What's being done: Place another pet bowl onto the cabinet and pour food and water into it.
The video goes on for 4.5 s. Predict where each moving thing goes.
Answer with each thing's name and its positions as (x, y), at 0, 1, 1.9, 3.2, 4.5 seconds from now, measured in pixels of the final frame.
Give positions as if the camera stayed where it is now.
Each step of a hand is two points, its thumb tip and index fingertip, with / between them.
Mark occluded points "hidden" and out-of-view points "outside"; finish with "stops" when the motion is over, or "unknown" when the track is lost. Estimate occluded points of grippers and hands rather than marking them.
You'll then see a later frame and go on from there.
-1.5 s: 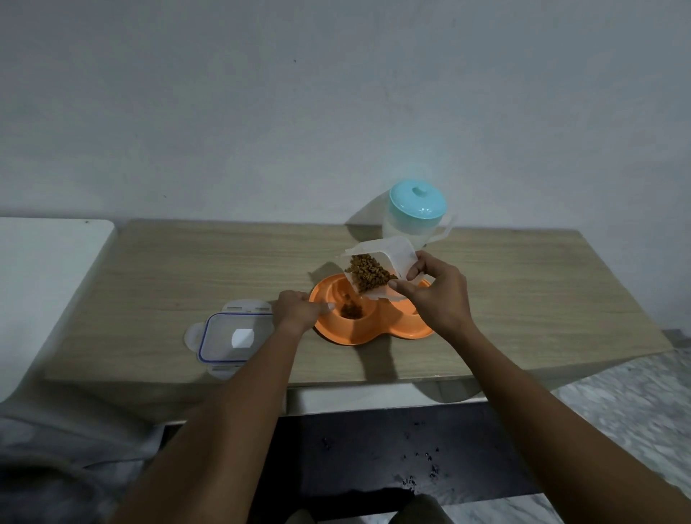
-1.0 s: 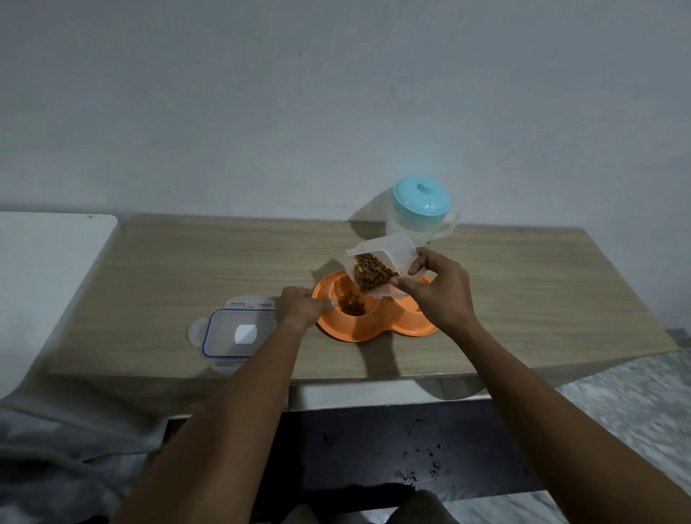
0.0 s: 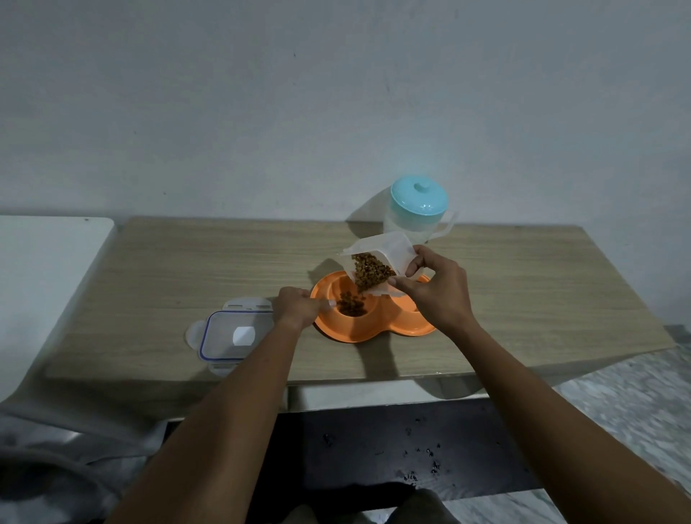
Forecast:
clear plastic food container: (381, 263) (364, 239) (334, 236) stops
water pitcher with turquoise lid: (417, 212) (417, 212) (417, 212) (436, 231) (482, 293)
left hand: (339, 303)/(325, 307) (340, 302)/(322, 305) (337, 299)/(324, 301) (336, 289)/(316, 290) (338, 293)/(318, 295)
right hand: (389, 279)/(410, 278) (388, 248)/(392, 252) (388, 237)/(385, 239) (453, 216)/(451, 239) (489, 261)/(504, 293)

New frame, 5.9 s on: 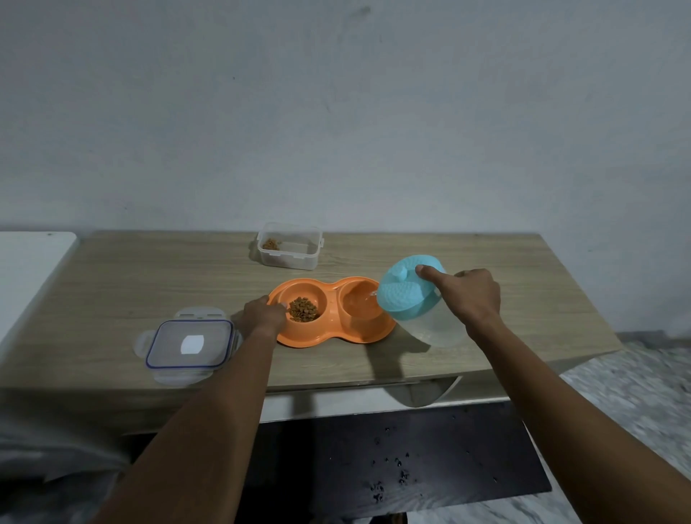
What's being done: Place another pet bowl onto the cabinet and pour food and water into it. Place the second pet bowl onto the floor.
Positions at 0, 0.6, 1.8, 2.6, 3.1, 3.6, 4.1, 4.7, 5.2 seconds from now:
orange double pet bowl: (333, 311) (333, 311) (333, 311) (333, 311) (333, 311) (333, 311) (338, 313) (472, 330) outside
water pitcher with turquoise lid: (421, 300) (422, 298) (423, 294) (398, 239) (356, 233) stops
left hand: (284, 301)/(278, 302) (282, 303)/(285, 305) (279, 303)/(272, 300) (286, 300)/(274, 295) (283, 306)/(268, 301) (288, 302)/(272, 299) (291, 303)/(284, 298) (424, 312)/(401, 302) (652, 359)/(613, 344)
right hand: (421, 265)/(440, 296) (422, 263)/(444, 294) (423, 257)/(444, 287) (418, 217)/(431, 240) (376, 210)/(376, 229) (387, 294)/(389, 304) (391, 308)/(398, 313) (535, 334)/(532, 334) outside

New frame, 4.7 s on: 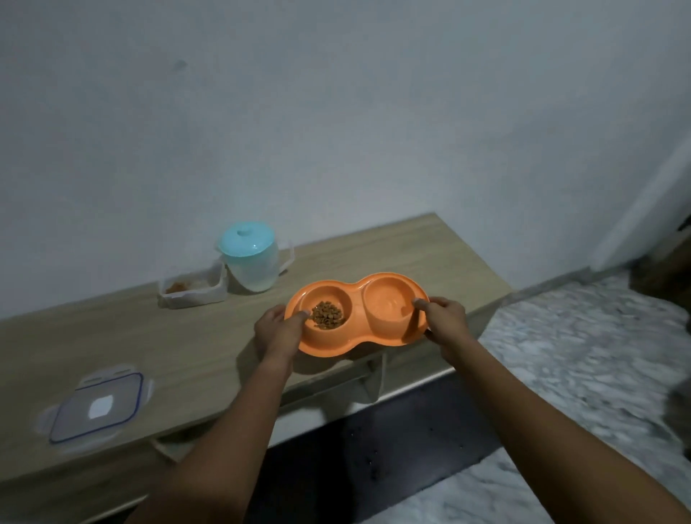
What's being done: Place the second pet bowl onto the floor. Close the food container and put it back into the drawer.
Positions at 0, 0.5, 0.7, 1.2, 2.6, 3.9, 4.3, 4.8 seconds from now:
orange double pet bowl: (357, 313) (555, 303) (605, 288) (639, 252) (510, 335) (608, 266) hidden hidden
left hand: (307, 309)/(290, 306) (502, 293)/(475, 290) (553, 279)/(529, 278) (594, 243)/(567, 244) (496, 342)/(486, 342) (557, 238)/(539, 224) (499, 263)/(476, 250) (281, 349)/(260, 338)
right hand: (414, 300)/(418, 302) (610, 292)/(606, 294) (663, 283)/(657, 286) (689, 253)/(688, 254) (526, 329)/(525, 329) (558, 238)/(549, 235) (510, 230)/(494, 227) (315, 327)/(310, 322)

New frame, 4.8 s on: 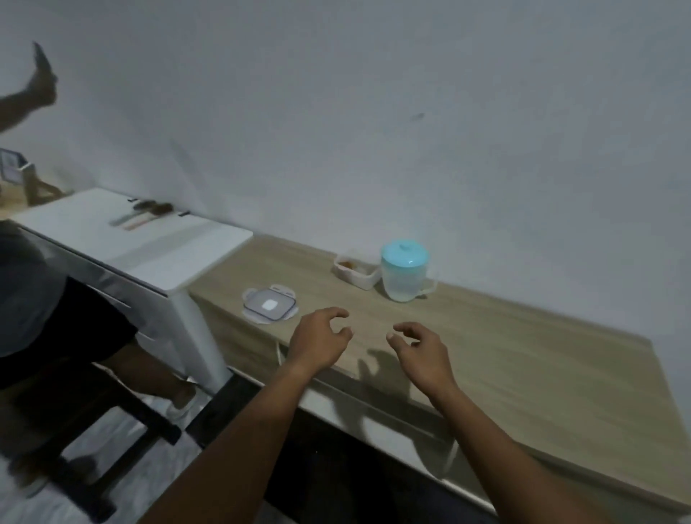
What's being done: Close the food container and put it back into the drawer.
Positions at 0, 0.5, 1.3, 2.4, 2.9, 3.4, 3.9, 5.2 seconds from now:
clear plastic food container: (357, 270) (357, 270) (357, 270) (329, 278) (306, 291) (304, 296) (306, 297) (301, 294)
clear lid with blue seal: (270, 305) (272, 305) (326, 280) (341, 286) (321, 298) (320, 302) stops
left hand: (354, 328)/(349, 314) (266, 295)/(266, 288) (295, 254)/(298, 254) (308, 275)/(310, 262) (287, 279)/(286, 273) (285, 284)/(284, 282) (284, 283)/(284, 285) (284, 305)/(289, 277)
right hand: (388, 333)/(389, 328) (293, 308)/(297, 311) (328, 275)/(323, 273) (338, 283)/(350, 280) (313, 291)/(334, 290) (312, 295)/(329, 300) (315, 296)/(334, 300) (298, 310)/(311, 286)

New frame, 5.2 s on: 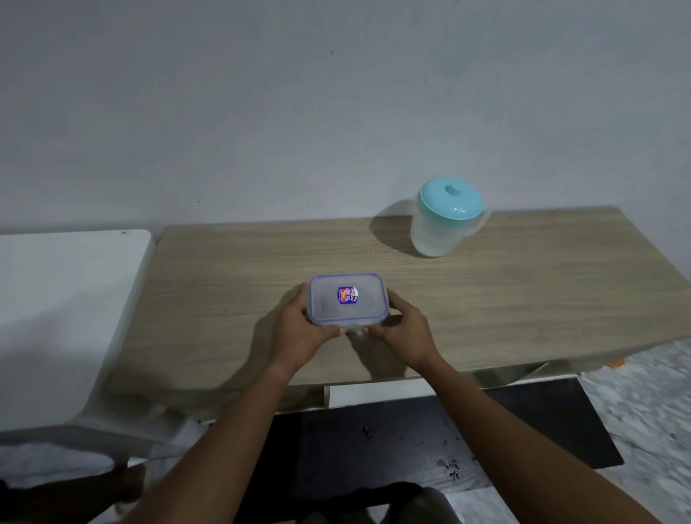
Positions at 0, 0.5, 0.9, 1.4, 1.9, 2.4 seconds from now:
clear plastic food container: (348, 304) (371, 312) (403, 359) (406, 453) (380, 386) (366, 366)
clear lid with blue seal: (348, 297) (371, 306) (404, 354) (407, 450) (380, 383) (367, 359)
left hand: (345, 333)/(326, 289) (370, 345)/(345, 302) (403, 401)/(366, 339) (404, 503)/(369, 431) (376, 413)/(359, 384) (362, 374)/(354, 375)
right hand: (364, 329)/(373, 289) (388, 341)/(394, 304) (426, 393)/(430, 351) (426, 494)/(434, 434) (393, 410)/(400, 380) (377, 374)/(391, 371)

